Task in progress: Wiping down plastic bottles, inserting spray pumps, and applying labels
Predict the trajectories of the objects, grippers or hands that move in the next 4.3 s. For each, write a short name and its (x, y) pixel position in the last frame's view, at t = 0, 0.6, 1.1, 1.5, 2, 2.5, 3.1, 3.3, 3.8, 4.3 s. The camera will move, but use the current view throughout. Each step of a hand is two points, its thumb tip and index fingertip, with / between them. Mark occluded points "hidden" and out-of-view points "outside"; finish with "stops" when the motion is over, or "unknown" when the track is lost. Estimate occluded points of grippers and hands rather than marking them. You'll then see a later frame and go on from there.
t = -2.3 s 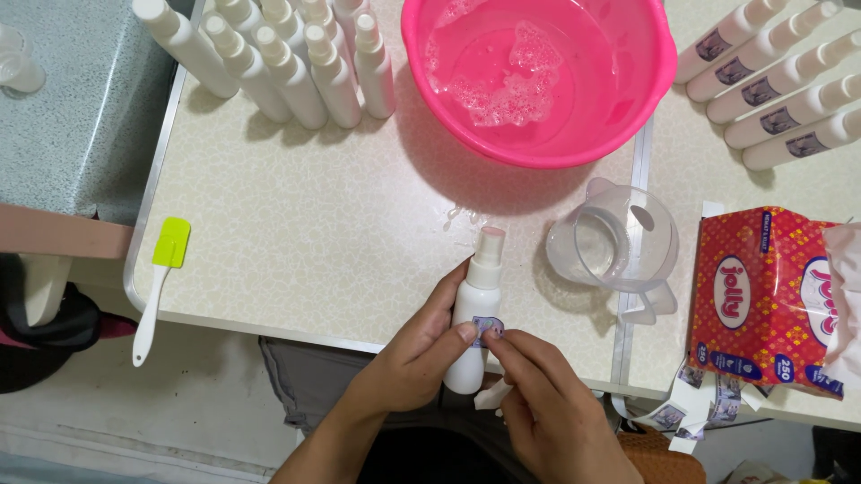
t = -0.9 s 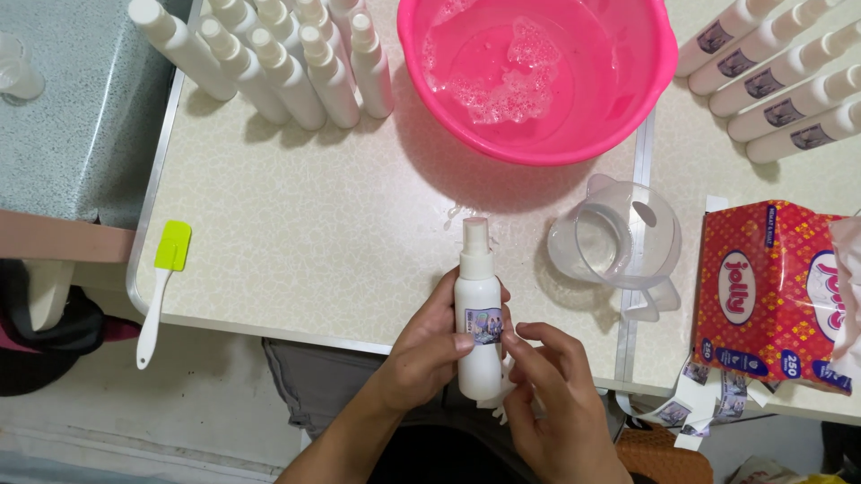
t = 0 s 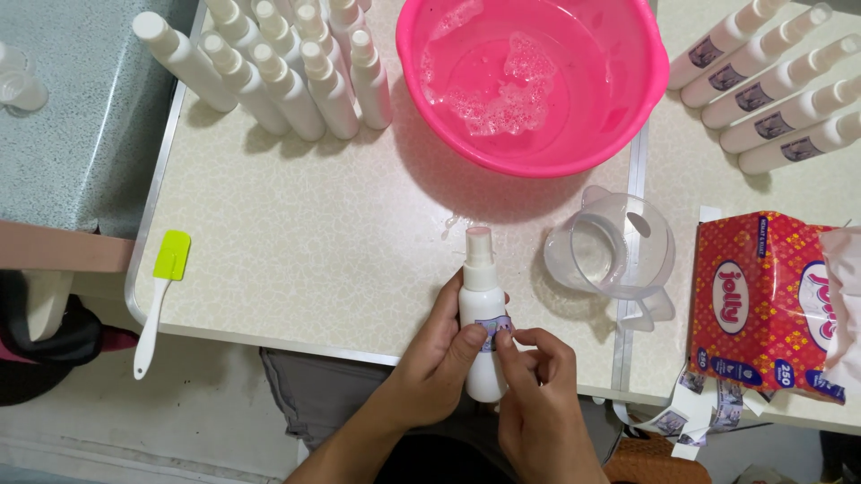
crumpled white tissue: hidden hidden hidden hidden hidden (534, 400) (479, 380) (508, 366) (493, 377) (482, 388)
left hand: (482, 326)/(493, 273) (480, 336)/(510, 294) (474, 332)/(475, 254) (465, 322)/(467, 257) (452, 307)/(496, 269) (465, 317)/(504, 272) (447, 309)/(496, 267) (461, 314)/(518, 283) (447, 303)/(513, 296) (456, 307)/(517, 286)
right hand: (510, 379)/(499, 334) (512, 390)/(516, 322) (504, 351)/(520, 326) (499, 396)/(478, 351) (502, 392)/(481, 352) (573, 388)/(589, 389) (487, 376)/(496, 368) (518, 355)/(521, 349) (517, 366)/(495, 369) (482, 402)/(484, 381)

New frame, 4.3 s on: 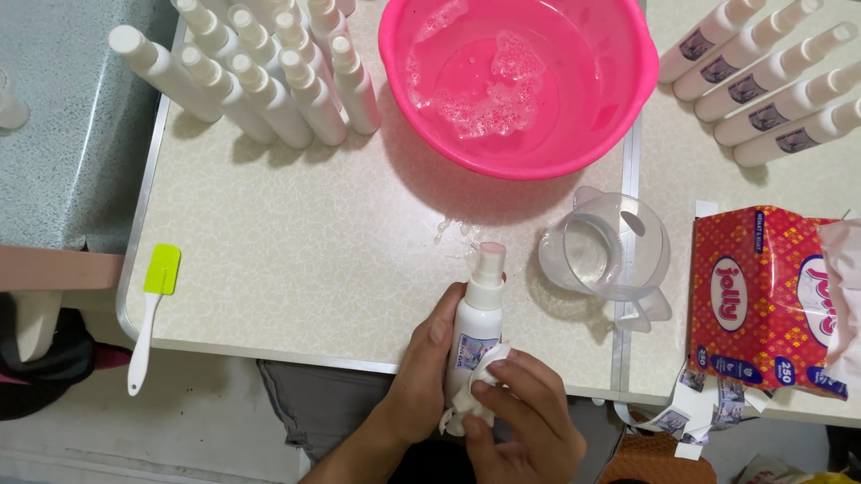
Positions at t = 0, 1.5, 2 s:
crumpled white tissue: (475, 395) (517, 371) (525, 372)
left hand: (443, 317)/(507, 290) (462, 312)/(523, 301) (461, 310)/(509, 281)
right hand: (475, 410)/(477, 388) (523, 360)/(522, 346) (517, 352)/(514, 333)

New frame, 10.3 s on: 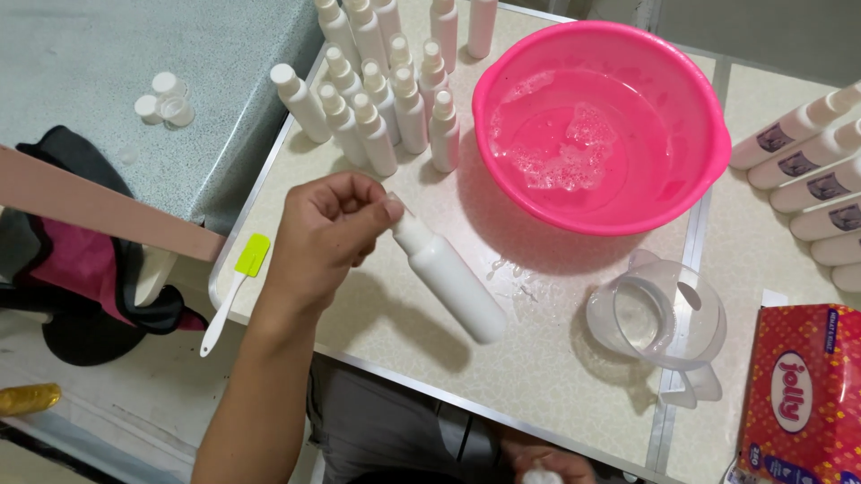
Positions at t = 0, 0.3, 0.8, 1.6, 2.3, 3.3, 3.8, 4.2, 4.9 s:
plain white spray bottle: (448, 277) (506, 382) (550, 398) (509, 397) (530, 425) (562, 414) (567, 405) (563, 404) (550, 404)
crumpled white tissue: (541, 475) (578, 406) (516, 423) (604, 407) (594, 417) (609, 415) (611, 410) (605, 409) (594, 400)
left hand: (401, 205)/(388, 213) (485, 291)/(468, 284) (543, 332)/(520, 325) (538, 438)/(541, 403) (566, 462)/(555, 447) (585, 458)/(569, 388) (597, 458)/(559, 376) (577, 431)/(529, 349) (568, 441)/(539, 417)
right hand: (563, 454)/(536, 452) (592, 415)/(586, 384) (607, 412)/(518, 374) (603, 438)/(601, 399) (592, 408)/(580, 405) (608, 430)/(622, 404) (612, 419)/(642, 425) (612, 422)/(636, 432) (601, 409)/(624, 404)

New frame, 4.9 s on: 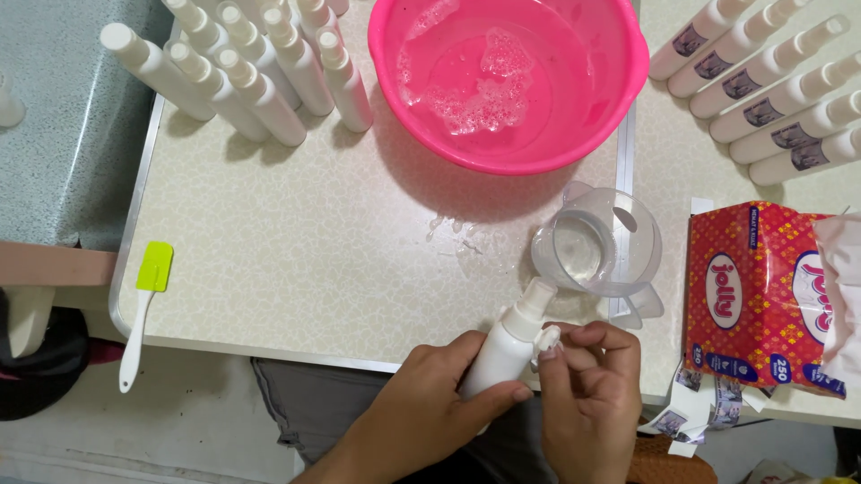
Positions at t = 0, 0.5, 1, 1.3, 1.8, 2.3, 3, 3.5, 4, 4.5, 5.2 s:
plain white spray bottle: (504, 356) (489, 341) (462, 333) (467, 342) (462, 353) (472, 341) (482, 364) (475, 436) (465, 442) (475, 433) (449, 424)
crumpled white tissue: (546, 343) (530, 364) (565, 357) (569, 354) (584, 344) (565, 336) (583, 289) (572, 334) (561, 349) (573, 356) (479, 447)
left hand: (523, 392)/(495, 373) (488, 343)/(465, 304) (498, 371)/(440, 335) (501, 384)/(452, 345) (502, 377)/(489, 361) (488, 372)/(485, 333) (496, 404)/(486, 339) outside/(456, 419) (421, 469)/(464, 435) (442, 479)/(473, 415) outside/(439, 403)
right hand: (553, 350)/(575, 340) (543, 375)/(572, 373) (589, 357)/(593, 321) (592, 357)/(595, 316) (610, 358)/(609, 312) (604, 349)/(592, 335) (567, 359)/(594, 305) (513, 415)/(583, 331) (528, 436)/(565, 346) (552, 432)/(580, 357) (480, 445)/(489, 450)

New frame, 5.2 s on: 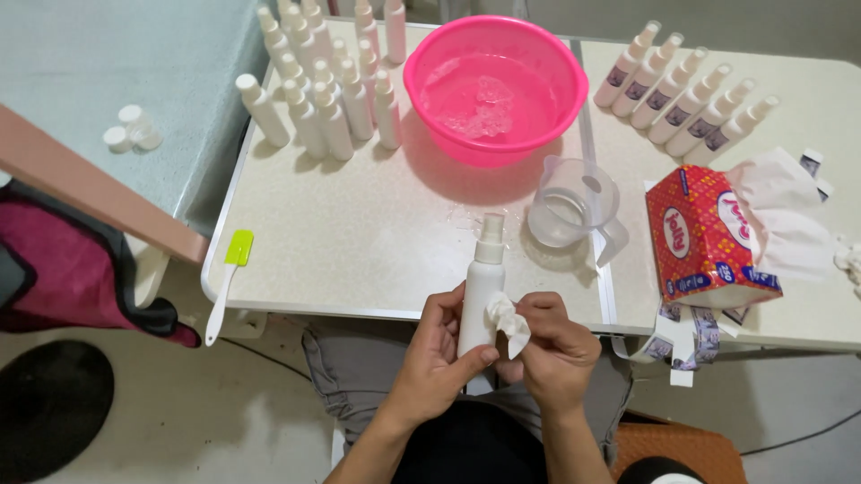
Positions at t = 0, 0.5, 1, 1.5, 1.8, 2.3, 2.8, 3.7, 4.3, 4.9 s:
plain white spray bottle: (483, 298) (471, 288) (490, 308) (483, 298) (480, 303) (487, 310) (485, 311) (502, 328) (513, 335) (512, 330)
crumpled white tissue: (507, 323) (564, 266) (528, 276) (562, 290) (566, 271) (528, 277) (490, 294) (539, 264) (547, 272) (549, 266)
left hand: (494, 351)/(473, 292) (486, 332)/(474, 294) (507, 352)/(500, 322) (499, 333)/(486, 294) (482, 330)/(484, 318) (504, 349)/(486, 313) (502, 342)/(490, 313) (497, 348)/(502, 329) (493, 337)/(507, 348) (489, 335)/(509, 344)
right hand: (508, 324)/(515, 320) (553, 286)/(575, 273) (517, 296)/(540, 280) (546, 304)/(576, 292) (565, 292)/(586, 276) (522, 302)/(545, 280) (502, 315)/(522, 288) (549, 307)/(533, 284) (547, 306)/(538, 304) (548, 305)/(543, 294)

